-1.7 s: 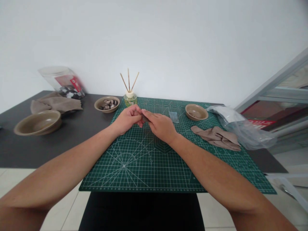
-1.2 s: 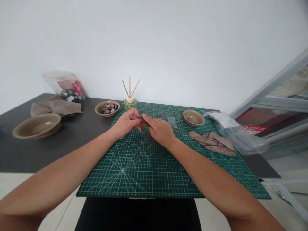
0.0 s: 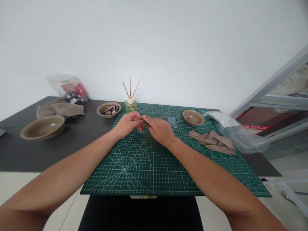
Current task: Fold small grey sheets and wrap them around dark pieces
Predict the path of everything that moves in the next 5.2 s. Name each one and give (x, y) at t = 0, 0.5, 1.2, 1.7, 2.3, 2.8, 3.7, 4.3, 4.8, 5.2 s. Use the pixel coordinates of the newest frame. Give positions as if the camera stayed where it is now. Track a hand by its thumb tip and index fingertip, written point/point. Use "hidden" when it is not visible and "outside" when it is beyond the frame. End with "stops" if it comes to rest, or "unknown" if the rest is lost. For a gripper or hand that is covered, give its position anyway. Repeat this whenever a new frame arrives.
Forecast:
small grey sheet: (146, 123) (146, 123) (150, 121) stops
right hand: (149, 126)/(141, 117) (149, 126)/(142, 117) (150, 123)/(145, 117) (149, 122)/(148, 122) (146, 124)/(147, 123) (146, 125)/(146, 123) (147, 124)/(147, 123) (149, 120)/(150, 119) (147, 122)/(149, 122) (146, 125)/(149, 125)

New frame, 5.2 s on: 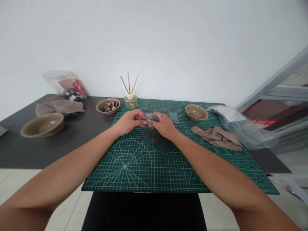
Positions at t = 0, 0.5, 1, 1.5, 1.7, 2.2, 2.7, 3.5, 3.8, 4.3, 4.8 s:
small grey sheet: (153, 117) (153, 116) (153, 116) (152, 117) (153, 117) (152, 117) (155, 114) (152, 117) (153, 116) (151, 124) (149, 134)
left hand: (148, 124)/(144, 121) (148, 123)/(143, 120) (148, 123)/(143, 120) (148, 123)/(143, 120) (148, 124)/(143, 121) (148, 124)/(142, 122) (148, 119)/(146, 116) (147, 119)/(143, 116) (147, 120)/(145, 114) (147, 127)/(146, 125) (144, 129)/(144, 125)
right hand: (147, 120)/(149, 121) (147, 119)/(151, 120) (148, 119)/(150, 121) (147, 120)/(150, 121) (147, 120)/(149, 121) (147, 119)/(150, 122) (151, 115)/(151, 115) (149, 118)/(145, 116) (150, 118)/(149, 115) (147, 123)/(150, 118) (144, 127)/(144, 123)

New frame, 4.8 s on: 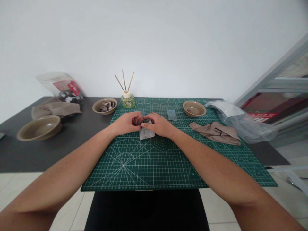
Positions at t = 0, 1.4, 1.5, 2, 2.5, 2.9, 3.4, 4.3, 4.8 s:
left hand: (142, 128)/(141, 124) (145, 135)/(145, 130) (145, 136)/(146, 130) (145, 135)/(144, 129) stops
right hand: (142, 125)/(141, 122) (150, 134)/(148, 132) (150, 133)/(148, 131) (149, 134)/(148, 131) stops

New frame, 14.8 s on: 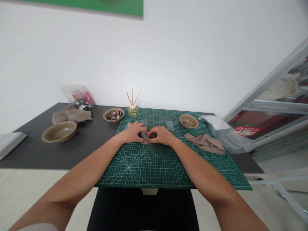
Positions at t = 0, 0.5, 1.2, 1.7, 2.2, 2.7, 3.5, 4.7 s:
left hand: (147, 144)/(144, 137) (147, 144)/(145, 137) (147, 144)/(143, 137) (147, 144)/(144, 137) (147, 144)/(144, 137) (148, 143)/(144, 137) (147, 143)/(144, 137) (136, 122)/(135, 118)
right hand: (148, 142)/(148, 139) (149, 141)/(148, 139) (147, 141)/(147, 139) (148, 140)/(148, 138) (149, 141)/(148, 139) (148, 143)/(147, 141) (148, 140)/(147, 137) (148, 140)/(147, 130)

